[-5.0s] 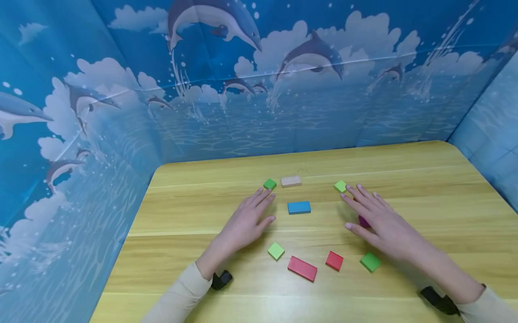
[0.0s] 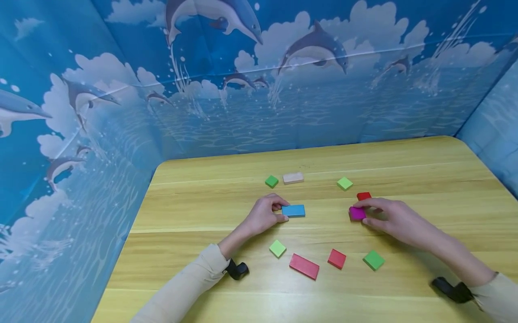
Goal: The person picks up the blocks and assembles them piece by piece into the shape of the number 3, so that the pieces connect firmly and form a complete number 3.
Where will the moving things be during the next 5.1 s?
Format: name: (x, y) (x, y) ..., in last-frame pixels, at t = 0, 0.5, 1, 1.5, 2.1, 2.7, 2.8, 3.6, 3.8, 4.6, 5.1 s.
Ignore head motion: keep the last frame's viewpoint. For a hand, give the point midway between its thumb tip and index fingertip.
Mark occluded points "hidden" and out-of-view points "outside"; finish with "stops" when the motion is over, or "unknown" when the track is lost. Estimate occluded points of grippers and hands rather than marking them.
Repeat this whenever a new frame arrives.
magenta square block: (357, 213) (344, 210) (334, 209) (326, 209) (319, 209) (311, 209) stops
right hand: (367, 216) (353, 211) (343, 211) (334, 211) (327, 211) (319, 211) (319, 211) (318, 212) (318, 212) (319, 210) (331, 206)

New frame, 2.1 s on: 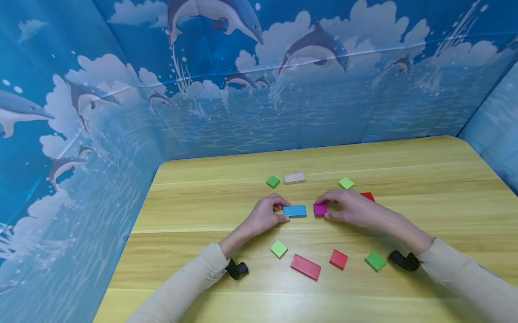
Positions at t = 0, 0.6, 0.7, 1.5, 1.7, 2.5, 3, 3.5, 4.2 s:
right hand: (328, 211) (321, 210) (320, 211) (319, 211) (319, 211) (320, 209) (333, 206) (348, 202) (365, 198)

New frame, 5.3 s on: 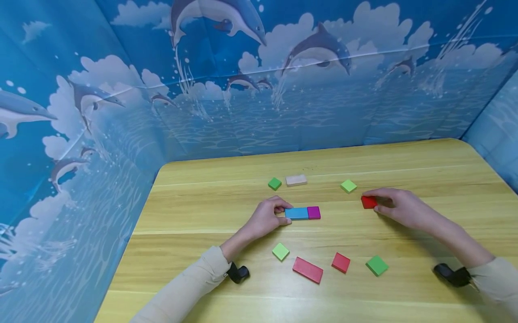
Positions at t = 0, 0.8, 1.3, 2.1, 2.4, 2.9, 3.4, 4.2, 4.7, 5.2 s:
dark red square block: (369, 202) (362, 203) (348, 201) (331, 199) (327, 199) (322, 198) (319, 199) (314, 200) stops
right hand: (378, 202) (371, 204) (358, 203) (341, 200) (336, 199) (331, 199) (327, 201) (322, 200) stops

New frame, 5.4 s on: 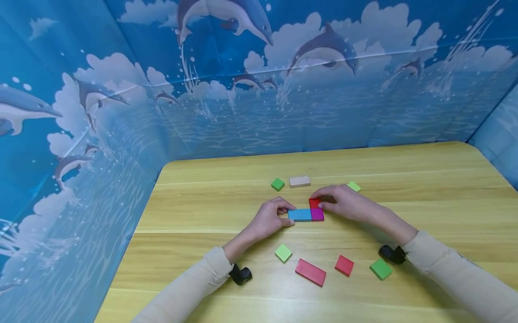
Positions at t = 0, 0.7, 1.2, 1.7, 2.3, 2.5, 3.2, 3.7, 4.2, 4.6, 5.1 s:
green square block: (381, 269) (381, 269) (381, 269) (381, 269) (381, 269) (381, 269) (380, 269) (381, 268) (372, 254) (359, 244) (347, 240)
right hand: (323, 202) (331, 207) (347, 224) (360, 240) (376, 260) (380, 263) (385, 271) (385, 270) (378, 254) (365, 245) (354, 242)

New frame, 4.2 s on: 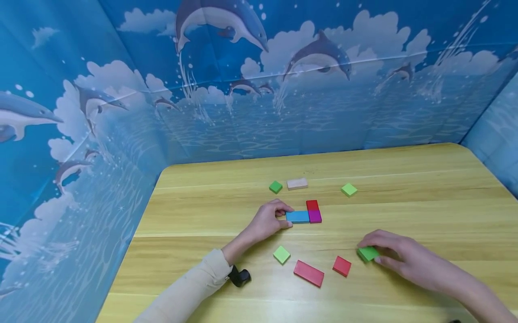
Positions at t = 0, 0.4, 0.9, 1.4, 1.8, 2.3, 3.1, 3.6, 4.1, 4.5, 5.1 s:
green square block: (368, 254) (356, 244) (344, 240) (332, 234) (328, 233) (323, 231) (320, 232) (319, 233) (319, 232) stops
right hand: (373, 254) (361, 245) (350, 242) (339, 237) (337, 235) (330, 233) stops

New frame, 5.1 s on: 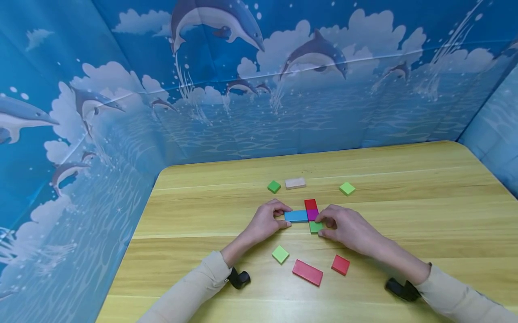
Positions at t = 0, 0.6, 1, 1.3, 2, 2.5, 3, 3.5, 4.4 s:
light red square block: (340, 265) (340, 265) (340, 265) (340, 265) (340, 265) (340, 265) (341, 266) (338, 261) (324, 243)
right hand: (326, 229) (325, 229) (325, 228) (326, 229) (334, 244) (343, 263) (347, 267) (344, 263) (331, 245)

